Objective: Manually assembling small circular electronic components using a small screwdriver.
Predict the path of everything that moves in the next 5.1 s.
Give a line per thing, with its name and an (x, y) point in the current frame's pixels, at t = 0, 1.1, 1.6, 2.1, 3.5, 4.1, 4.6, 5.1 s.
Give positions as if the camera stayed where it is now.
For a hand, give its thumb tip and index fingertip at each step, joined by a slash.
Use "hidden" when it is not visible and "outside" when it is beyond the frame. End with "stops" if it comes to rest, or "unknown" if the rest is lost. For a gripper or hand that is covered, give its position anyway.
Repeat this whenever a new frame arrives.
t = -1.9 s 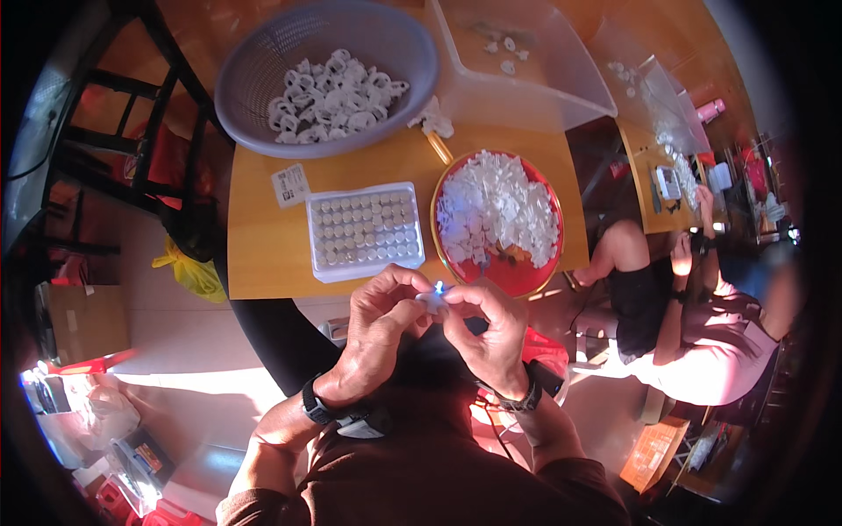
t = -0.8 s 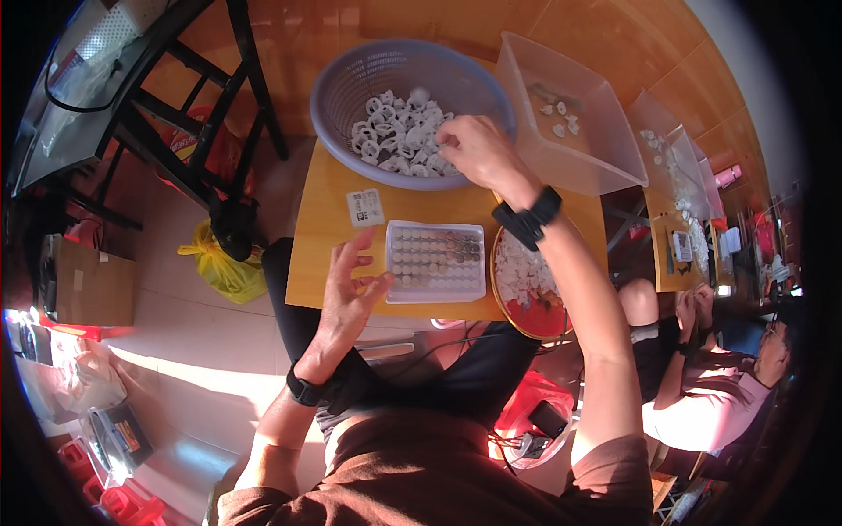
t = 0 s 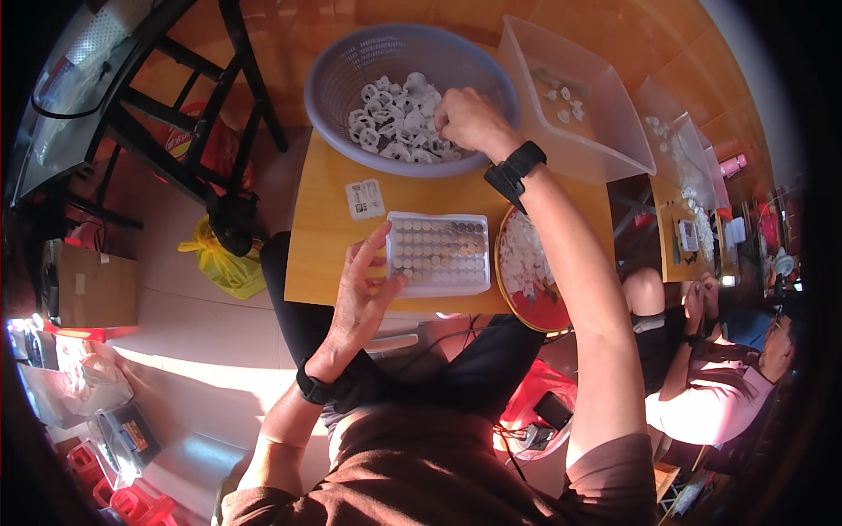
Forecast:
small round white LED module: hidden (460, 282) (472, 290) (456, 298) (404, 293) (426, 301) (422, 298) (396, 297)
left hand: (403, 280)/(390, 226) (441, 282)/(457, 264) (446, 284)/(470, 272) (436, 285)/(456, 279) (382, 283)/(405, 273) (408, 299)/(423, 285) (402, 292)/(421, 281) (371, 290)/(393, 280)
right hand: (450, 130)/(442, 129) (462, 304)/(476, 263) (452, 303)/(485, 272) (534, 295)/(539, 289) (444, 271)/(448, 268) (439, 310)/(438, 302) (434, 322)/(431, 307) (470, 273)/(470, 264)

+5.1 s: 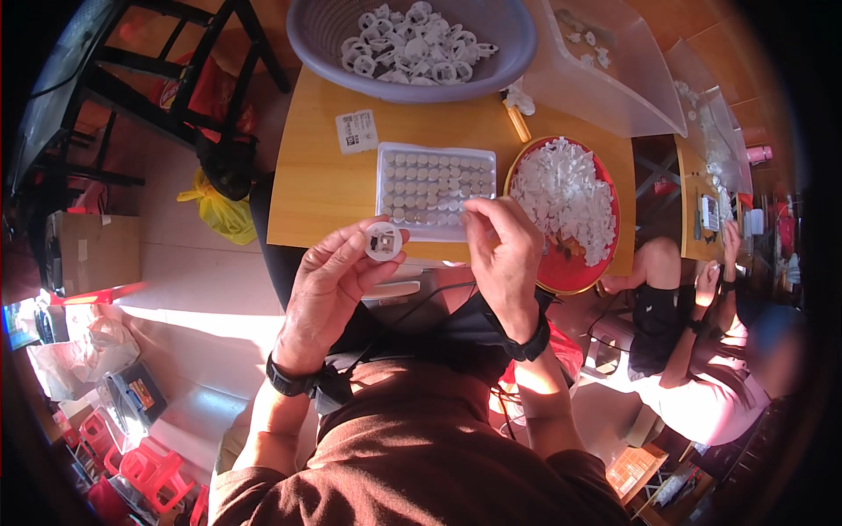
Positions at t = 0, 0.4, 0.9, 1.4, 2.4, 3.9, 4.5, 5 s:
small round white LED module: (383, 242) (384, 240) (398, 244) (412, 249) (424, 257) (453, 279) stops
left hand: (354, 233)/(382, 223) (356, 232)/(384, 219) (371, 240)/(395, 225) (393, 249)/(407, 232) (412, 255)/(427, 242) (435, 280)/(448, 270) (431, 280)/(445, 264) (444, 282)/(453, 270)
right hand: (472, 218)/(472, 208) (432, 207)/(435, 196) (442, 230)/(443, 220) (427, 259)/(422, 257) (442, 257)/(441, 248) (456, 284)/(461, 268) (449, 302)/(468, 273) (437, 303)/(454, 279)

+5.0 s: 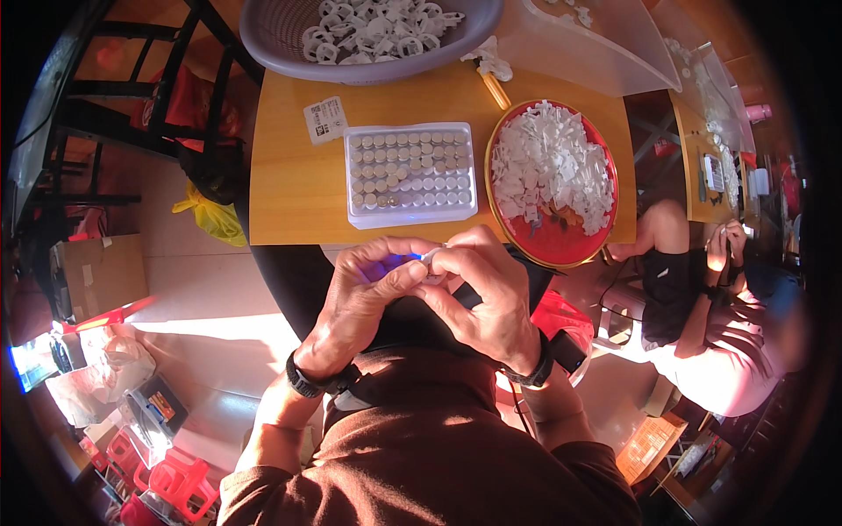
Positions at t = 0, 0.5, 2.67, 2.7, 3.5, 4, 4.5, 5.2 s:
small round white LED module: (433, 264) (434, 262) (530, 276) (530, 276) (503, 269) (428, 257) (427, 247) (458, 262)
yellow-handled screwdriver: (499, 93) (499, 93) (499, 93) (499, 93) (499, 93) (491, 83) (508, 69) (556, 268)
left hand: (423, 267)/(435, 253) (417, 265)/(421, 243) (510, 271)/(525, 258) (509, 271)/(525, 257) (481, 267)/(506, 247) (393, 251)/(429, 226) (392, 238)/(429, 219) (424, 242)/(471, 241)
right hand: (422, 289)/(434, 263) (437, 274)/(448, 247) (538, 289)/(550, 275) (538, 289)/(550, 274) (527, 260)/(530, 247) (498, 91)/(506, 85) (525, 67)/(538, 79) (597, 283)/(597, 251)

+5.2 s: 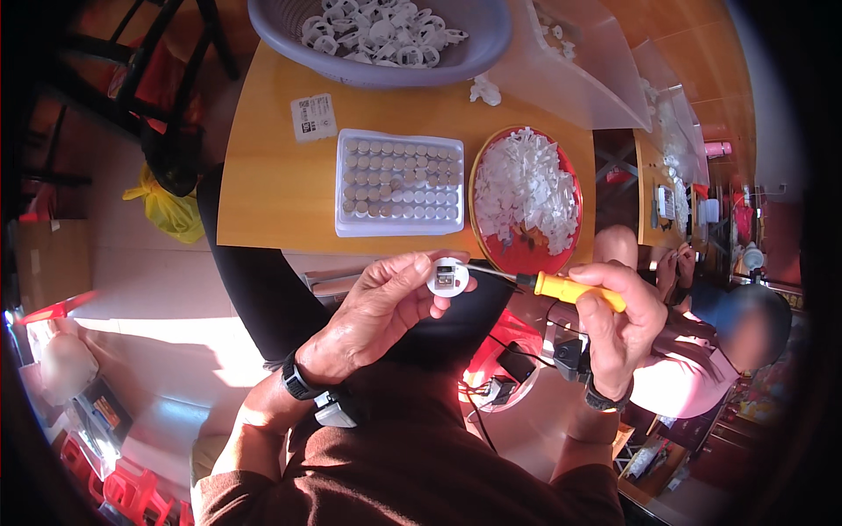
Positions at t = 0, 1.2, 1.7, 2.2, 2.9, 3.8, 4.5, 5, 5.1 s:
small round white LED module: (447, 276) (447, 280) (445, 281) (445, 296) (435, 271) (422, 264) (431, 267) (451, 288) (452, 290)
yellow-handled screwdriver: (550, 285) (532, 290) (519, 299) (508, 307) (486, 312) (489, 288) (510, 305) (534, 313) (534, 317)
left hand: (418, 256)/(458, 257) (423, 261)/(457, 267) (425, 270)/(453, 270) (434, 287)/(457, 285) (416, 265)/(441, 260) (406, 257)/(428, 252) (407, 256)/(436, 255) (429, 265)/(464, 273) (430, 268)/(465, 274)
right hand: (585, 299)/(583, 271) (566, 302)/(564, 279) (550, 313)/(552, 288) (528, 327)/(531, 298) (505, 334)/(501, 312) (507, 308)/(504, 280) (528, 329)/(529, 298) (556, 334)/(559, 306) (554, 334)/(557, 307)

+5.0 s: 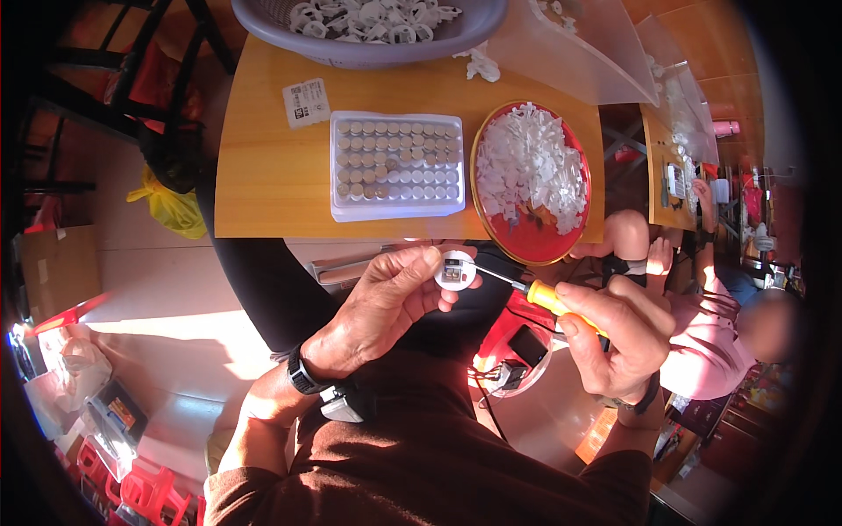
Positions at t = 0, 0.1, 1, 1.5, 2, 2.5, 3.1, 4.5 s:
small round white LED module: (455, 270) (455, 271) (462, 277) (457, 277) (446, 261) (436, 250) (439, 249) (438, 260)
yellow-handled screwdriver: (542, 295) (542, 299) (523, 302) (521, 294) (500, 302) (492, 294) (499, 283) (495, 217)
left hand: (430, 246)/(468, 254) (432, 249)/(470, 255) (442, 261)/(471, 267) (443, 262)/(468, 268) (424, 247)/(455, 252) (412, 239)/(446, 240) (415, 235)/(443, 237) (410, 246)/(448, 238)
right hand: (567, 317)/(569, 286) (564, 317)/(567, 288) (547, 325)/(545, 299) (539, 313)/(539, 285) (520, 322)/(513, 301) (515, 317)/(506, 302) (517, 311)/(513, 283) (538, 246)/(506, 214)

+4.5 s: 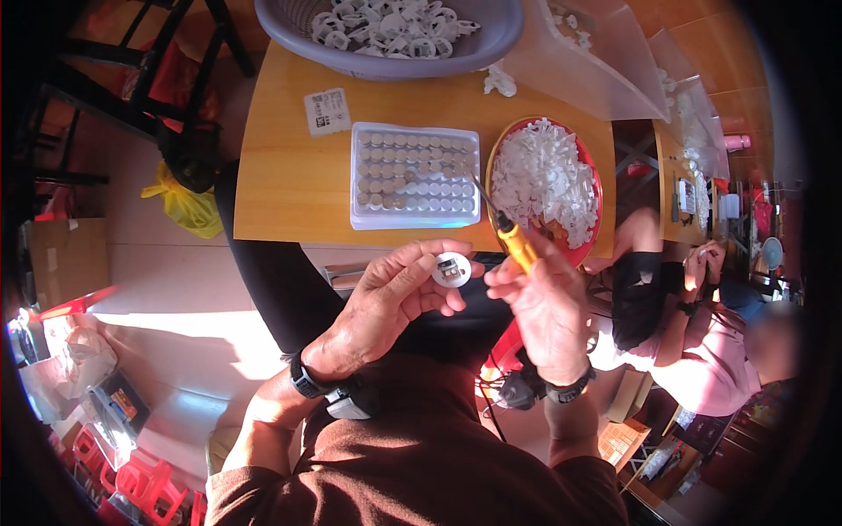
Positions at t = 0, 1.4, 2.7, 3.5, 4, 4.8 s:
small round white LED module: (451, 270) (466, 266) (464, 251) (448, 252) (445, 250) (398, 235)
yellow-handled screwdriver: (508, 230) (503, 233) (526, 200) (531, 289) (516, 295) (468, 264)
left hand: (425, 255)/(462, 249) (456, 275)/(460, 252) (439, 235)/(477, 225) (427, 226)/(463, 242) (430, 221)/(466, 239) (375, 203)/(422, 219)
right hand: (548, 259)/(518, 227) (471, 276)/(485, 271) (528, 250)/(520, 228) (542, 306)/(542, 276) (529, 305)/(526, 281) (494, 267)/(465, 254)

